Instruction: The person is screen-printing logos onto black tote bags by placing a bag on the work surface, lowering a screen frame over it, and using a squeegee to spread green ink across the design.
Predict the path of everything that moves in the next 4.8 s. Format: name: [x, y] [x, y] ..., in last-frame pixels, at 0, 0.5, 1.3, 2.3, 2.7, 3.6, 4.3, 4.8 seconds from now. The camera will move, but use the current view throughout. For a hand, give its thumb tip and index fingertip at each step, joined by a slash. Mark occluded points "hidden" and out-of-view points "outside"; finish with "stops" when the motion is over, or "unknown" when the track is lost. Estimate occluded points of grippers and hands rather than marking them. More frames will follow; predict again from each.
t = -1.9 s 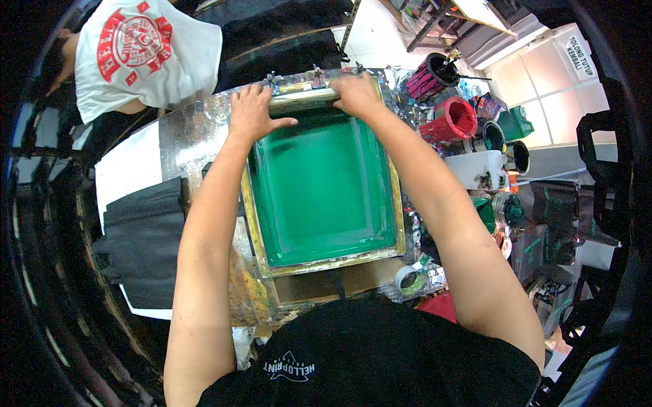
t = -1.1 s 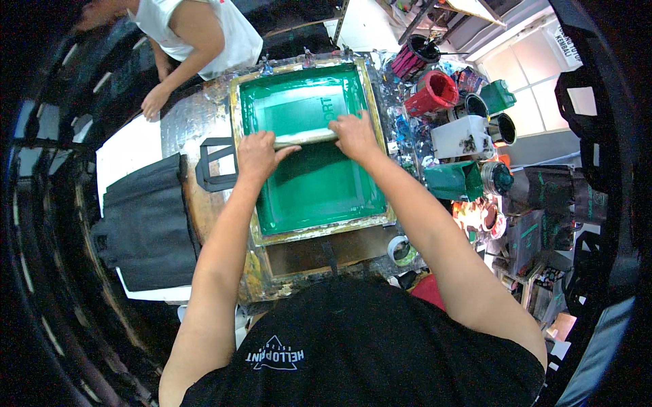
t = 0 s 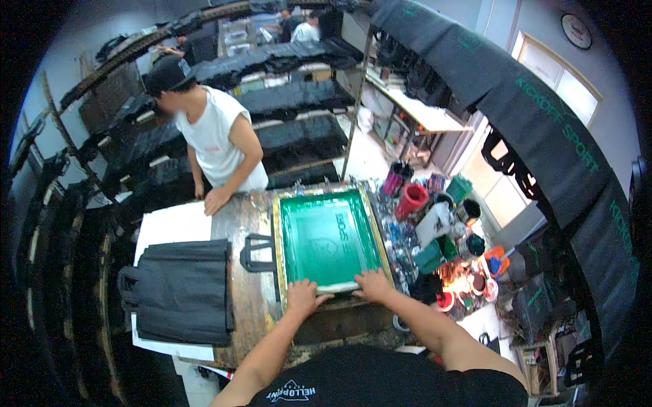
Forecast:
wooden squeegee: [337, 288] [324, 296] [327, 261] [316, 162] [315, 165] [318, 173] [317, 165] [319, 166]
screen-printing frame with green ink: [330, 242] [330, 242] [329, 231] [327, 190] [325, 189] [329, 194] [330, 186] [326, 189]
black tote bag: [257, 253] [257, 253] [257, 253] [315, 249] [234, 252] [193, 219] stops
black tote bag: [183, 291] [183, 291] [183, 291] [183, 291] [183, 291] [179, 292] [286, 271] [325, 251]
left hand: [331, 298]/[312, 290] [305, 321]/[281, 299] [292, 289]/[275, 273] [257, 260]/[249, 250] [177, 273]/[158, 274] [204, 324]/[195, 316] [336, 291]/[318, 275] [334, 311]/[330, 281]
right hand: [354, 295]/[358, 281] [344, 302]/[339, 290] [341, 270]/[346, 251] [325, 163]/[342, 157] [327, 167]/[341, 157] [329, 173]/[344, 164] [329, 164]/[344, 151] [323, 163]/[339, 150]

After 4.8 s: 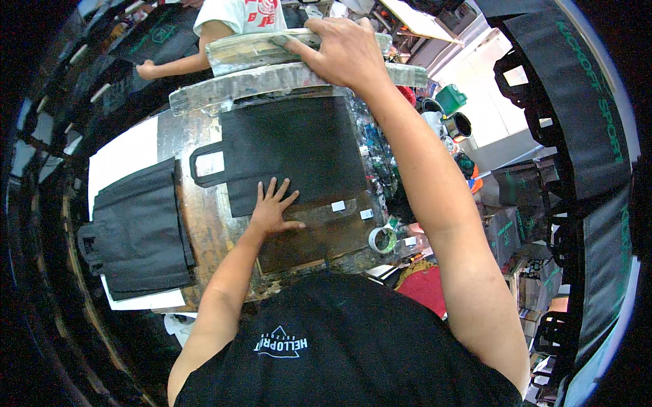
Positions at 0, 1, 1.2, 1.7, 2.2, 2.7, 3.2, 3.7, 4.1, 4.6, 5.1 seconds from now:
wooden squeegee: [280, 50] [288, 130] [295, 174] [302, 198] [279, 122] [269, 97] [272, 98] [281, 112] [290, 153] [304, 208] [302, 214]
screen-printing frame with green ink: [290, 81] [298, 134] [292, 147] [296, 152] stops
black tote bag: [290, 153] [207, 169] stops
left hand: [303, 227]/[297, 190] [172, 200]/[227, 179] [218, 229]/[248, 220] [228, 229]/[253, 224] [226, 233]/[252, 229] [230, 232]/[262, 256] [269, 108]/[249, 94] [269, 122]/[249, 119] [274, 163]/[258, 158] [285, 223]/[271, 214] [265, 239]/[237, 216]
right hand: [287, 46]/[310, 30] [313, 138]/[322, 106] [323, 178]/[313, 153] [324, 201]/[318, 181] [301, 123]/[292, 107] [289, 96]/[280, 84] [301, 97]/[293, 91] [309, 112]/[306, 106] [321, 151]/[315, 142] [336, 206]/[331, 196] [334, 218]/[326, 204]

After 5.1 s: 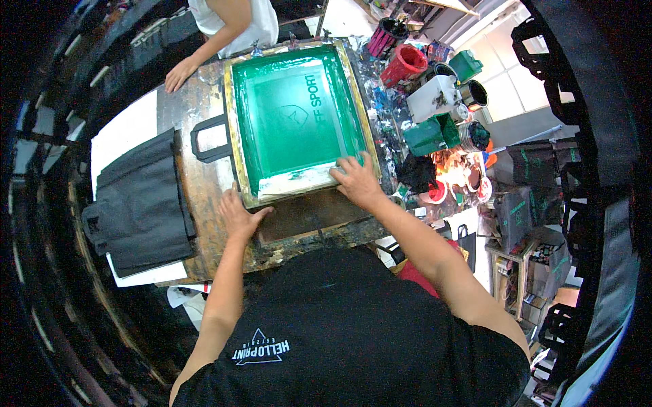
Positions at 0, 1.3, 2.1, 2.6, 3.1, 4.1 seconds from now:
wooden squeegee: [306, 181] [274, 27] [264, 15] [291, 18] [278, 24] [270, 37]
screen-printing frame with green ink: [297, 120] [295, 61] [282, 49] [295, 44] [282, 57] [285, 68]
black tote bag: [210, 139] [297, 125] [211, 149] [168, 129] stops
left hand: [268, 207]/[238, 184] [249, 186]/[220, 176] [131, 192]/[125, 195] [257, 238]/[237, 229] [192, 236]/[166, 233] [192, 226]/[167, 221]
right hand: [339, 185]/[331, 170] [295, 14]/[339, 13] [305, 8]/outside [336, 16]/outside [324, 24]/[339, 7] [297, 33]/[324, 18]

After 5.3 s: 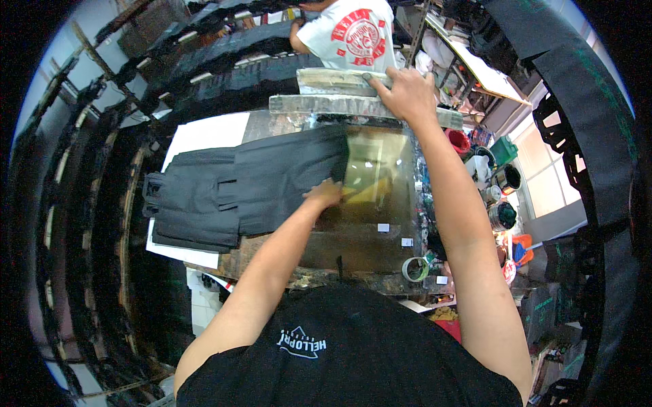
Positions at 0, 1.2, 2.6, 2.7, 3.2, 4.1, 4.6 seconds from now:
wooden squeegee: [346, 82] [348, 77] [346, 204] [347, 190] [353, 137] [356, 131] [356, 142]
screen-printing frame with green ink: [357, 108] [364, 102] [357, 171] [359, 170] [358, 180] [359, 172] [359, 172]
black tote bag: [290, 178] [358, 178] [281, 166] stops
left hand: [339, 191]/[338, 186] [386, 252]/[379, 216] [289, 213]/[308, 225] [289, 212]/[307, 225] [291, 222]/[309, 236] [336, 134]/[330, 120] [331, 147]/[327, 138]
right hand: [370, 82]/[392, 80] [370, 66]/[397, 75] [378, 213]/[373, 194] [378, 196]/[372, 181] [378, 144]/[373, 130] [382, 140]/[380, 131] [384, 148]/[381, 141]

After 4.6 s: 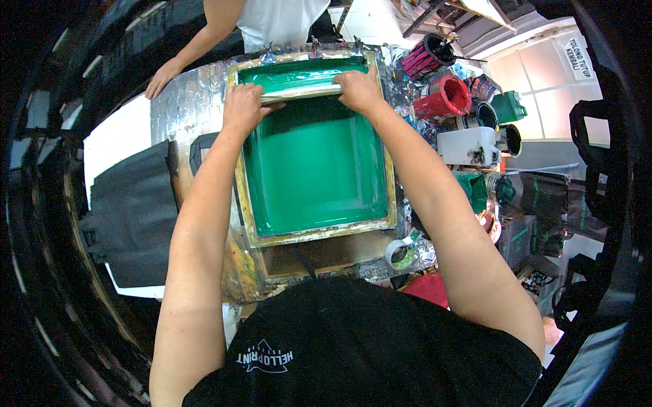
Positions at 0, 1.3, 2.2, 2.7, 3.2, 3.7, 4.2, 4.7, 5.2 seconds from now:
wooden squeegee: [301, 94] [314, 202] [305, 224] [301, 214] [260, 91] [256, 66] [258, 61] [262, 28] [252, 56]
screen-printing frame with green ink: [314, 155] [314, 155] [314, 155] [314, 146] [302, 107] [306, 91] [306, 81] [295, 62] [292, 72]
black tote bag: [202, 151] [202, 151] [202, 151] [202, 151] [202, 151] [308, 152] [191, 193] [103, 261] [103, 261]
left hand: [266, 110]/[257, 98] [281, 222]/[270, 205] [266, 242]/[244, 218] [247, 235]/[221, 213] [243, 194]/[209, 185] [229, 180]/[226, 178] [144, 228]/[127, 237] [193, 253]/[170, 245] [154, 249]/[148, 238]
right hand: [342, 95]/[337, 85] [347, 208]/[346, 187] [338, 230]/[326, 217] [341, 213]/[335, 192] [307, 94]/[345, 47] [306, 71]/[348, 25] [323, 65]/[359, 22] [332, 40]/[367, 2] [313, 57]/[354, 13]

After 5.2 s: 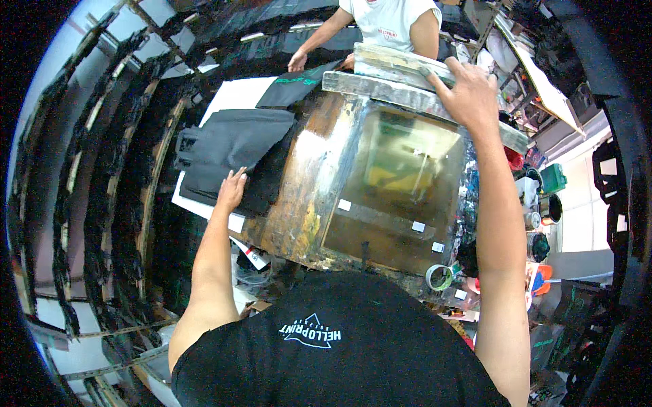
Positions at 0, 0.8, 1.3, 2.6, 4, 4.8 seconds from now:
wooden squeegee: [404, 67] [404, 67] [403, 66] [390, 175] [402, 137] [405, 107]
screen-printing frame with green ink: [413, 99] [415, 99] [419, 94] [406, 151] [404, 167] [403, 168]
black tote bag: [234, 153] [380, 168] [393, 162] [328, 141] stops
left hand: [244, 176]/[243, 169] [432, 216]/[424, 195] [401, 240]/[404, 205] [304, 172]/[336, 181] [314, 193]/[339, 206] [324, 186]/[339, 216]
right hand: [430, 75]/[451, 65] [429, 72]/[449, 61] [429, 61]/[455, 65] [418, 194]/[417, 170] [428, 148]/[423, 134] [429, 117]/[424, 101]

